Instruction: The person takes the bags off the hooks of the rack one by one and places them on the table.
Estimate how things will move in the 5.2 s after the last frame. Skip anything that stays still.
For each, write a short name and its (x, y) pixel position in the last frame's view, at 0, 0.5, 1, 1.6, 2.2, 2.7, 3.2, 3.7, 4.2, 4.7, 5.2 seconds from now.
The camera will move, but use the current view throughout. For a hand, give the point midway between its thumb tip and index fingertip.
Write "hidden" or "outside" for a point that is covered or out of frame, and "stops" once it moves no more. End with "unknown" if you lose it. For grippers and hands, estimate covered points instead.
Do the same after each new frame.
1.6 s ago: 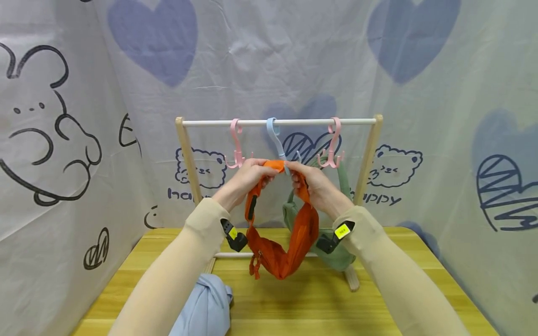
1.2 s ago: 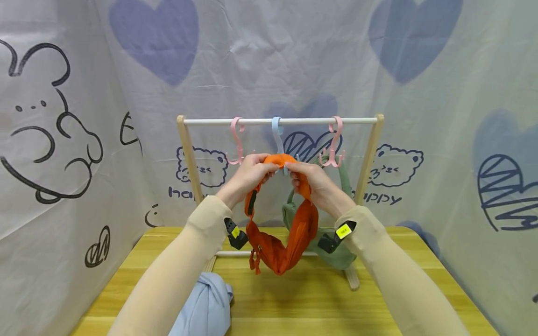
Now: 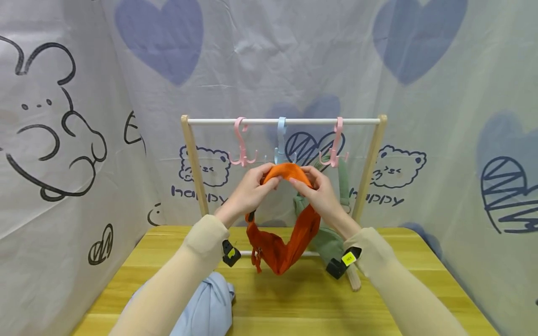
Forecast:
orange waist bag: (284, 252) (285, 263) (286, 277) (291, 291) (297, 296) (302, 296) (300, 293) (302, 289) (300, 282) (294, 284) (291, 287)
left hand: (279, 178) (283, 187) (281, 195) (273, 208) (272, 230) (273, 248) (280, 278) (283, 286) (280, 282) (268, 281) (265, 269)
right hand: (290, 176) (294, 201) (301, 233) (312, 237) (316, 229) (315, 224) (315, 223) (316, 223) (324, 226) (323, 235) (318, 248)

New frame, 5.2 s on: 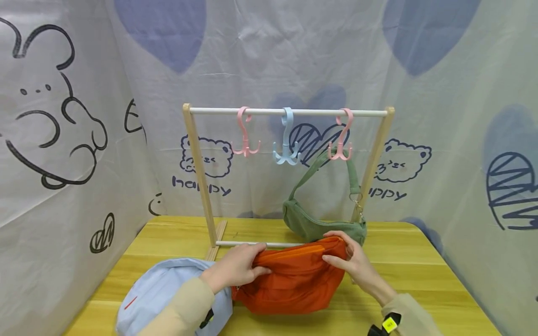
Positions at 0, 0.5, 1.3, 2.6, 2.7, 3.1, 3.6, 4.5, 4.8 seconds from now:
orange waist bag: (292, 279) (293, 278) (294, 276) (296, 303) stops
left hand: (266, 261) (270, 255) (267, 259) (270, 270) (272, 268) (280, 281) (274, 290) (275, 284) (275, 283)
right hand: (320, 241) (320, 240) (327, 236) (340, 277) (341, 276) (316, 277) (301, 292) (306, 291) (308, 289)

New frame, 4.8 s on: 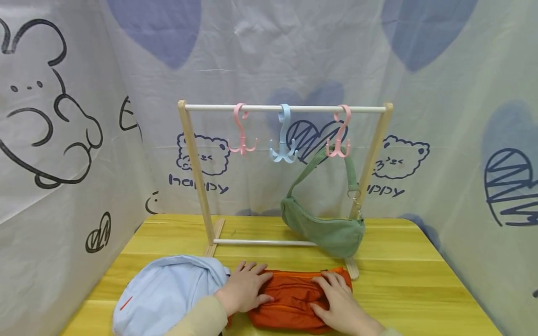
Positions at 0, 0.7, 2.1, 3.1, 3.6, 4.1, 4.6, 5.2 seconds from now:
green shoulder bag: (324, 231) (324, 231) (324, 231) (328, 234) (327, 237) (326, 245) (317, 246) (308, 238)
left hand: (273, 280) (273, 247) (303, 184) (308, 189) (311, 187) (317, 192) (319, 197) (307, 193)
right hand: (306, 286) (318, 258) (331, 190) (326, 185) (323, 185) (329, 183) (327, 184) (334, 170)

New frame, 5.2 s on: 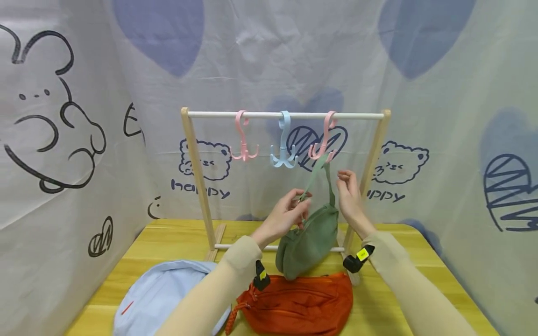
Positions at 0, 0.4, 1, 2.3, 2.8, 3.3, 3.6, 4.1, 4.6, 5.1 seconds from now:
green shoulder bag: (308, 243) (303, 243) (308, 247) (311, 238) (306, 254) (301, 262) (298, 262) (301, 263) (314, 256) (323, 253)
left hand: (307, 197) (296, 193) (295, 183) (299, 166) (293, 170) (292, 171) (296, 172) (294, 181) (279, 208) (269, 218)
right hand: (334, 175) (321, 178) (326, 182) (335, 168) (337, 188) (327, 223) (317, 238) (318, 242) (333, 234) (339, 233)

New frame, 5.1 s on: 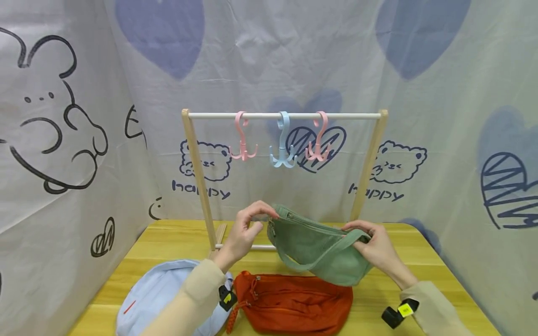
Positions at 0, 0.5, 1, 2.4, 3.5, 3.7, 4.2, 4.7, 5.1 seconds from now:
orange waist bag: (293, 303) (293, 303) (293, 303) (293, 303) (293, 303) (293, 303) (293, 303) (279, 302) (278, 303)
green shoulder bag: (322, 251) (323, 252) (320, 263) (335, 257) (393, 296) (394, 297) (394, 300) (391, 300) (388, 300)
left hand: (269, 217) (273, 208) (286, 230) (306, 229) (346, 273) (342, 279) (318, 310) (304, 312) (300, 313)
right hand: (338, 231) (340, 230) (343, 231) (363, 228) (407, 251) (410, 256) (410, 263) (405, 265) (400, 267)

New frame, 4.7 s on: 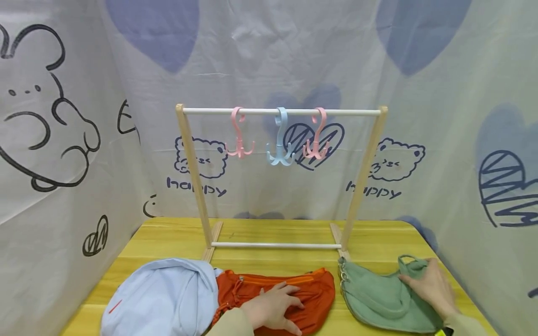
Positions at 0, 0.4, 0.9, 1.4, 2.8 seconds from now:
right hand: (402, 263) (397, 265) (372, 262) (355, 282) unknown

